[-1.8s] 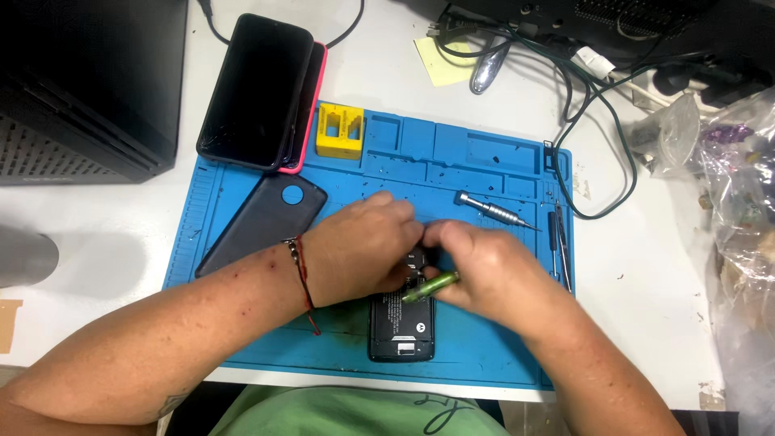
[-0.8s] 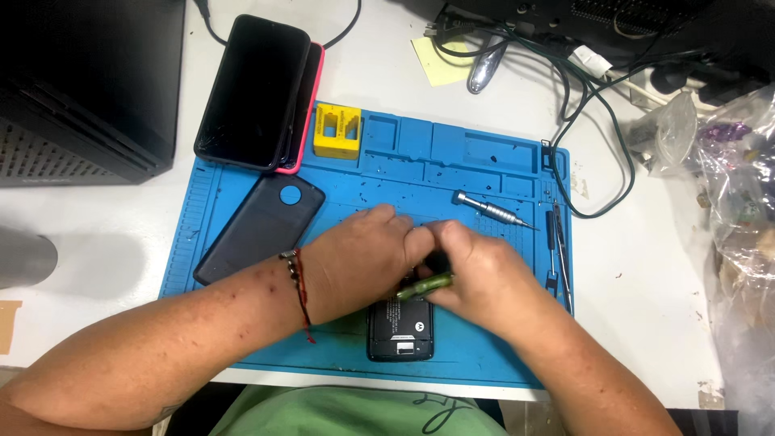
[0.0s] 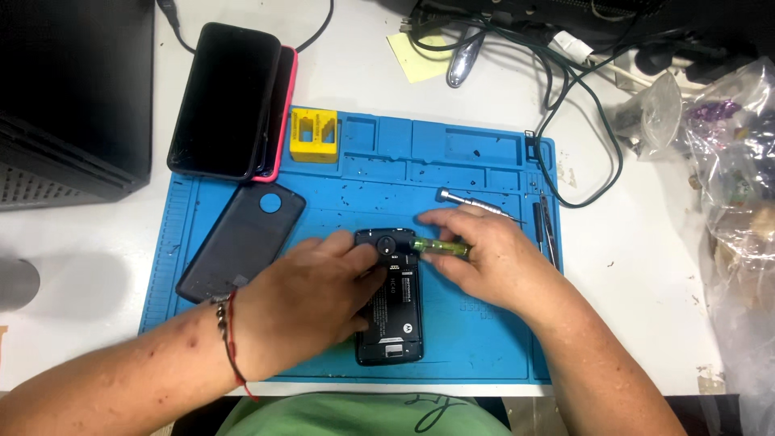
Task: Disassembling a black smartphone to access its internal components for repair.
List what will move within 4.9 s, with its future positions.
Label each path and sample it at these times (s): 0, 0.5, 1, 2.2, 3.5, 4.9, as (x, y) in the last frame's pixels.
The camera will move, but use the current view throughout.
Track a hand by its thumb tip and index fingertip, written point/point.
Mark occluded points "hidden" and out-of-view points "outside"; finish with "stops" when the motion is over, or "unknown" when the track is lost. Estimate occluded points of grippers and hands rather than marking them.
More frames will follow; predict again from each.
green screwdriver: (442, 247) (437, 240) (443, 222) stops
thin grey pry pick: (366, 277) (363, 276) (360, 275) (371, 260) (370, 272) (412, 296)
left hand: (364, 322)/(374, 283) (378, 370)/(389, 247) (341, 274)/(374, 250) (353, 262)/(387, 209) (363, 310)/(383, 249) (372, 382)/(407, 243)
right hand: (427, 258)/(419, 220) (429, 254)/(420, 217) (377, 288)/(380, 256) (375, 268)/(384, 261) (379, 297)/(376, 273) (422, 315)/(412, 285)

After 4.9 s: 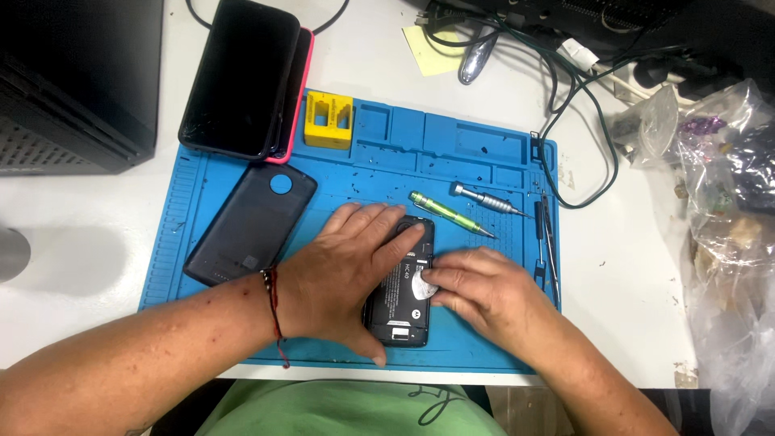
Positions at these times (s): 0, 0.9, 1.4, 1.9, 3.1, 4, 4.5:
thin grey pry pick: (423, 285) (409, 255) (404, 270) (412, 276) (454, 280) (425, 265) (414, 275)
left hand: (376, 369)/(419, 233) (385, 374)/(415, 234) (382, 374)/(397, 275) (398, 267)/(401, 244) (398, 239)/(407, 241) (399, 246)/(412, 228) (391, 254)/(412, 221)
right hand: (432, 304)/(424, 274) (432, 277)/(432, 257) (438, 298)/(427, 262) (443, 299)/(430, 259) (452, 275)/(448, 258) (443, 263)/(440, 262) (439, 272)/(429, 250)

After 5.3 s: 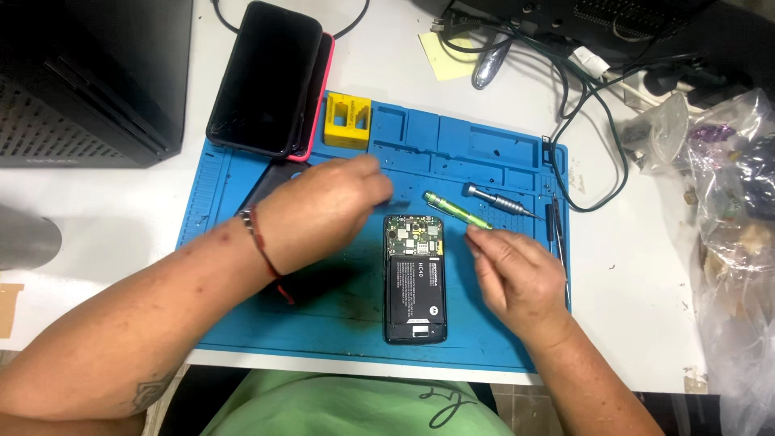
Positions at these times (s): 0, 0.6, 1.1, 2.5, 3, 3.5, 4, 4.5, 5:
opened black smartphone: (415, 279) (415, 279) (416, 280) (408, 280) (408, 274) (404, 289) stops
green screwdriver: (461, 213) (461, 213) (461, 213) (461, 213) (463, 207) (512, 197) (496, 204) stops
thin grey pry pick: (470, 237) (462, 246) (456, 221) stops
black motherboard cover: (387, 194) (351, 228) hidden (340, 205) stops
left hand: (365, 202)/(389, 188) (328, 216)/(358, 237) (376, 272)/(379, 268) (367, 317)/(374, 327) (409, 306)/(406, 269) (399, 321)/(418, 233) stops
right hand: (476, 249)/(464, 228) (482, 246)/(465, 227) (445, 291)/(444, 258) (445, 271)/(445, 247) (467, 228)/(471, 199) (488, 218)/(496, 197) (467, 223)/(473, 205) stops

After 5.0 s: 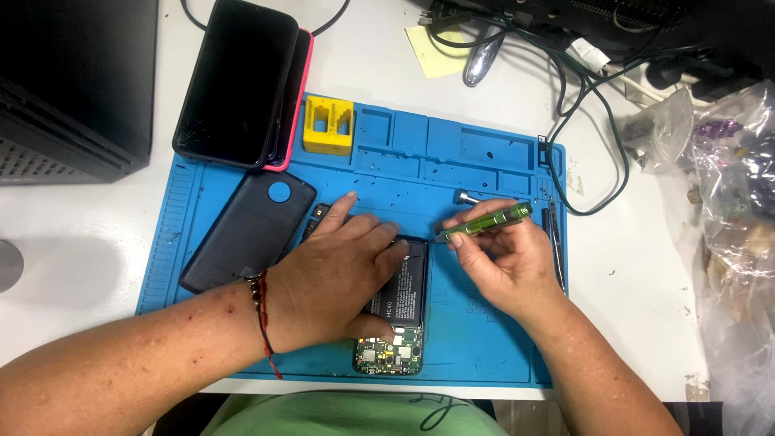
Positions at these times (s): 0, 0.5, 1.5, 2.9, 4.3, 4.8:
green screwdriver: (484, 222) (472, 227) (468, 217) (489, 228) (476, 225) (483, 216)
left hand: (390, 337)/(406, 246) (400, 324)/(419, 240) (486, 241)/(504, 202) (479, 230)/(502, 206) (431, 235)/(438, 235) (440, 228)/(443, 233)
right hand: (454, 240)/(465, 222) (444, 243)/(447, 228) (454, 243)/(463, 247) (446, 243)/(451, 242) (453, 240)/(463, 214) (462, 230)/(467, 208)

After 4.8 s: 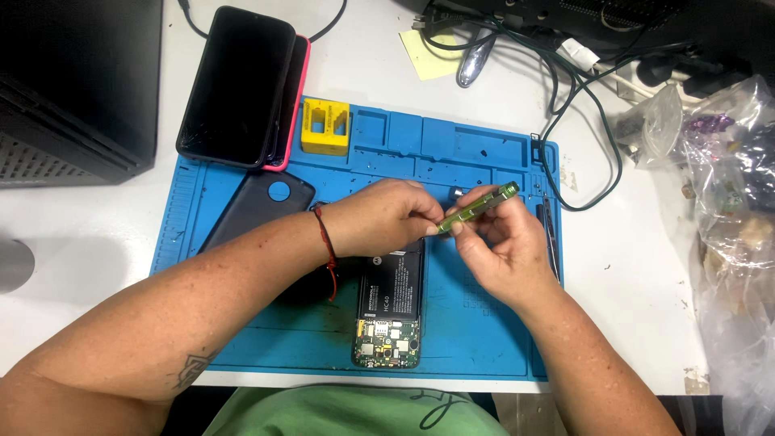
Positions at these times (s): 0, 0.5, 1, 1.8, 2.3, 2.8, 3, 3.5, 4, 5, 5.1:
green screwdriver: (475, 210) (473, 211) (481, 211) (470, 225) (469, 229) (466, 235) (472, 232) (463, 235) (470, 235) (462, 224) (465, 227)
left hand: (435, 224)/(438, 229) (434, 225)/(436, 229) (422, 240)/(429, 236) (415, 236)/(417, 236) (413, 239)/(413, 239) (419, 229)/(424, 229) (457, 245)/(485, 221) (467, 254)/(460, 233) (459, 240)/(488, 216) (470, 258)/(487, 212) (463, 238)/(485, 212)
right hand: (456, 225)/(460, 203) (454, 225)/(460, 203) (463, 225)/(469, 202) (455, 236)/(459, 218) (450, 241)/(455, 224) (445, 242)/(444, 229) (446, 238)/(442, 231) (432, 247)/(440, 233) (437, 246)/(431, 240) (432, 250)/(441, 242) (434, 246)/(439, 242)

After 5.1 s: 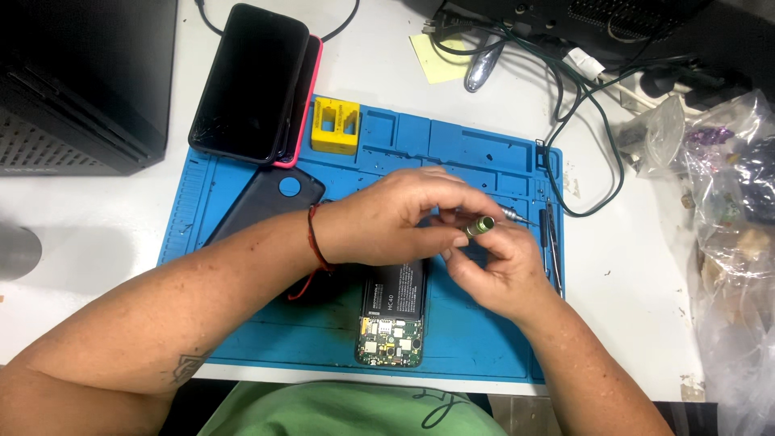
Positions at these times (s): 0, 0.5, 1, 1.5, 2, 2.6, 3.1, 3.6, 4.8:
green screwdriver: (473, 228) (478, 227) (480, 232) (473, 232) (475, 234) (480, 232) (486, 211) (427, 192) (399, 217)
left hand: (472, 239)/(494, 213) (471, 238)/(493, 211) (475, 249)/(505, 216) (483, 259)/(487, 227) (478, 255)/(495, 228) (478, 247)/(502, 220) (385, 249)/(386, 245) (389, 316)/(405, 282) (395, 262)/(389, 251)
right hand: (441, 246)/(446, 242) (441, 244)/(449, 231) (442, 246)/(448, 238) (439, 252)/(450, 245) (443, 260)/(451, 259) (447, 251)/(444, 246) (458, 228)/(459, 205) (408, 214)/(404, 195) (385, 230)/(377, 218)

